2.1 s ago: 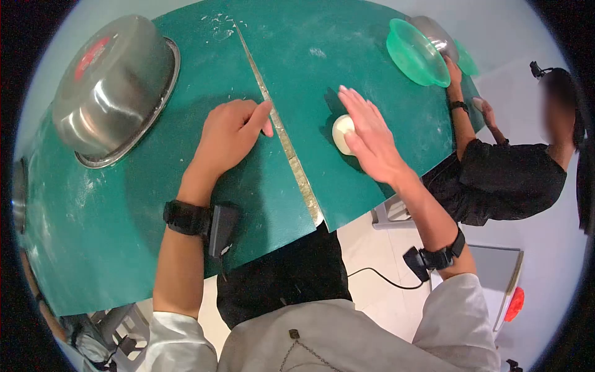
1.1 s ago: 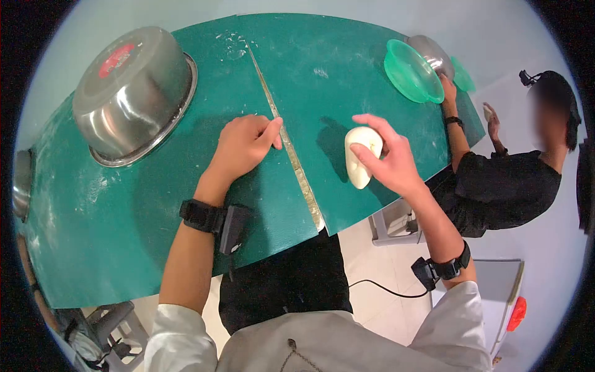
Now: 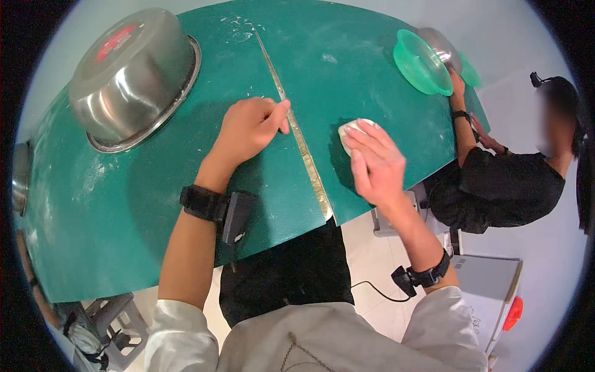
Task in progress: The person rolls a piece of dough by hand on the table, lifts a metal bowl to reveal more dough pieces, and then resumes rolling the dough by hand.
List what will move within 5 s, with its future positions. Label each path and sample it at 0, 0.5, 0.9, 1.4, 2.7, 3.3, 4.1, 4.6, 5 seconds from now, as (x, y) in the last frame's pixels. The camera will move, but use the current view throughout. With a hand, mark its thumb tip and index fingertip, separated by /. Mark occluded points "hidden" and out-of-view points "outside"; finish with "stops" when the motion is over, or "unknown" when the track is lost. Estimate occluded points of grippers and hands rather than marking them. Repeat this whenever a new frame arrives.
smooth white dough piece: (355, 136) (344, 121) (347, 132) (367, 159) (337, 107) (361, 145) (373, 153) (348, 123) (346, 126)
right hand: (356, 152)/(351, 137) (311, 66)/(320, 63) (336, 95)/(334, 81) (361, 201)/(369, 148) (326, 118)/(322, 99) (343, 104)/(352, 115) (383, 128)/(384, 139) (338, 75)/(346, 84) (329, 75)/(334, 76)

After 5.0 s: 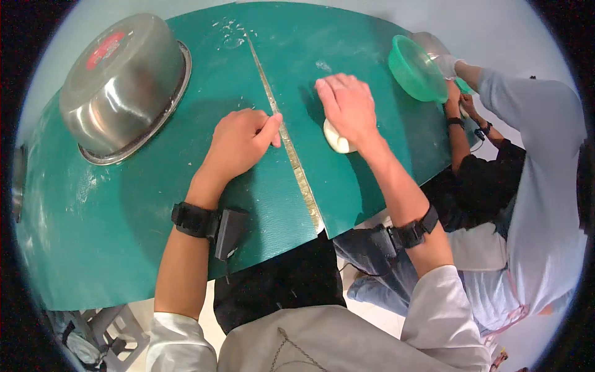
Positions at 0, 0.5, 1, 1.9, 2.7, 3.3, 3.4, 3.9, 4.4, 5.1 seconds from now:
smooth white dough piece: (337, 137) (357, 146) (348, 163) hidden (328, 125) (339, 163) (332, 149) (323, 129) (334, 136) (348, 146)
right hand: (321, 85)/(326, 85) (343, 151)/(352, 141) (323, 117)/(336, 124) (321, 131)/(335, 127) (319, 114)/(321, 110) (332, 130)/(340, 141) (317, 107)/(331, 124) (322, 134)/(324, 118) (289, 111)/(305, 91) (335, 132)/(334, 120)

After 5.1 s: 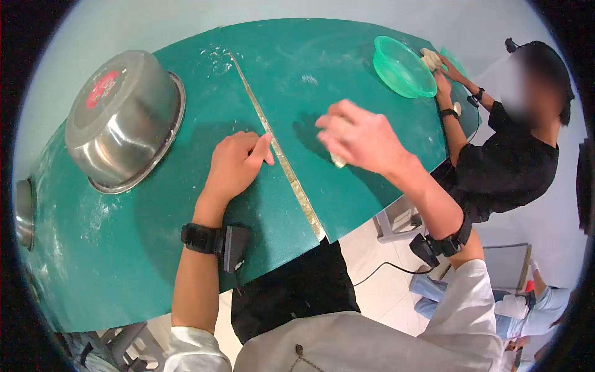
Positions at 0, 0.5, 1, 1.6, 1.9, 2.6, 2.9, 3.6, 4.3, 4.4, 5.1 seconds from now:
smooth white dough piece: (338, 156) (321, 146) (313, 143) hidden hidden (339, 137) (305, 173) (136, 205) (148, 88) (146, 89) (131, 79)
large steel bowl with red sticker: (124, 121) (124, 121) (124, 121) (124, 121) (124, 121) (124, 121) (124, 116) (102, 72) (101, 68) (99, 68) (104, 68)
left hand: (267, 137)/(264, 159) (269, 136)/(265, 159) (267, 136)/(263, 158) (266, 135)/(264, 157) (260, 139)/(258, 161) (133, 192)/(126, 186) (129, 187)/(124, 185) (76, 134)/(63, 136) (74, 123)/(62, 124) (72, 124)/(61, 127) (82, 123)/(70, 123)
right hand: (324, 145)/(322, 133) (304, 108)/(317, 120) (291, 104)/(304, 108) (288, 118)/(306, 116) (295, 103)/(307, 109) (337, 161)/(341, 112) (304, 178)/(313, 148) (160, 191)/(180, 171) (168, 103)/(173, 76) (169, 105)/(175, 73) (90, 145)/(88, 126)

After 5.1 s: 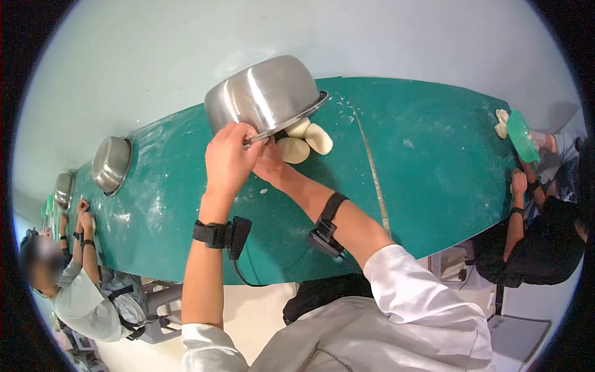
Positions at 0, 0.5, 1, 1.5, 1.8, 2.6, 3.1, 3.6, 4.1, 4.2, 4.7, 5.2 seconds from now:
large steel bowl with red sticker: (263, 98) (260, 95) (262, 95) (262, 100) (280, 117) (295, 137) stops
lumpy white dough piece: hidden hidden (270, 155) (264, 221) (400, 192) (425, 201) (426, 187) (434, 211) (427, 215) (424, 208) (434, 204) (421, 213)
left hand: (258, 142)/(248, 138) (252, 134)/(243, 131) (253, 132)/(244, 127) (253, 140)/(245, 135) (292, 160)/(286, 159) (344, 184)/(341, 196) (346, 176)/(341, 198) (351, 179)/(346, 198) (354, 181)/(349, 198) stops
right hand: (239, 149)/(238, 134) (242, 158)/(241, 131) (240, 157)/(239, 151) (266, 241)/(259, 225) (397, 193)/(405, 172) (422, 204)/(428, 189) (417, 187)/(426, 181) (441, 196)/(446, 184) (416, 212)/(429, 190) (412, 199)/(426, 175) (470, 177)/(465, 173) (425, 200)/(439, 191)

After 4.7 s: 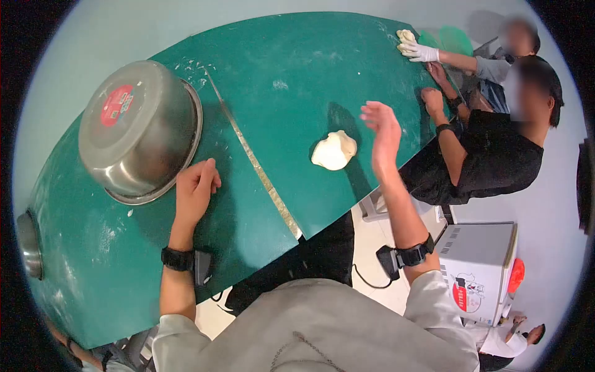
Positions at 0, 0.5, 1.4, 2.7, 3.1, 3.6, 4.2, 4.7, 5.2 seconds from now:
lumpy white dough piece: (334, 151) (317, 171) (301, 159) (306, 167) (296, 168) (291, 141) (289, 162) (321, 177) (306, 171)
right hand: (377, 107)/(368, 103) (316, 153)/(335, 135) (290, 152)/(288, 138) (319, 170)/(311, 156) (282, 160)/(289, 126) (262, 88)/(268, 69) (274, 124)/(273, 113) (312, 168)/(312, 158) (275, 131)/(290, 143)

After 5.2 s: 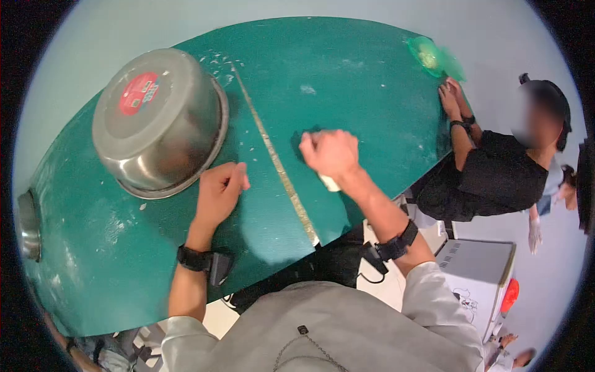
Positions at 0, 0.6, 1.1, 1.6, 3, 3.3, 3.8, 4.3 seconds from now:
lumpy white dough piece: (329, 180) (335, 186) (327, 170) (328, 163) (335, 188) stops
right hand: (302, 138)/(315, 151) (341, 180)/(337, 175) (313, 160)/(321, 148) (323, 126)/(328, 113) (325, 187)/(335, 175) stops

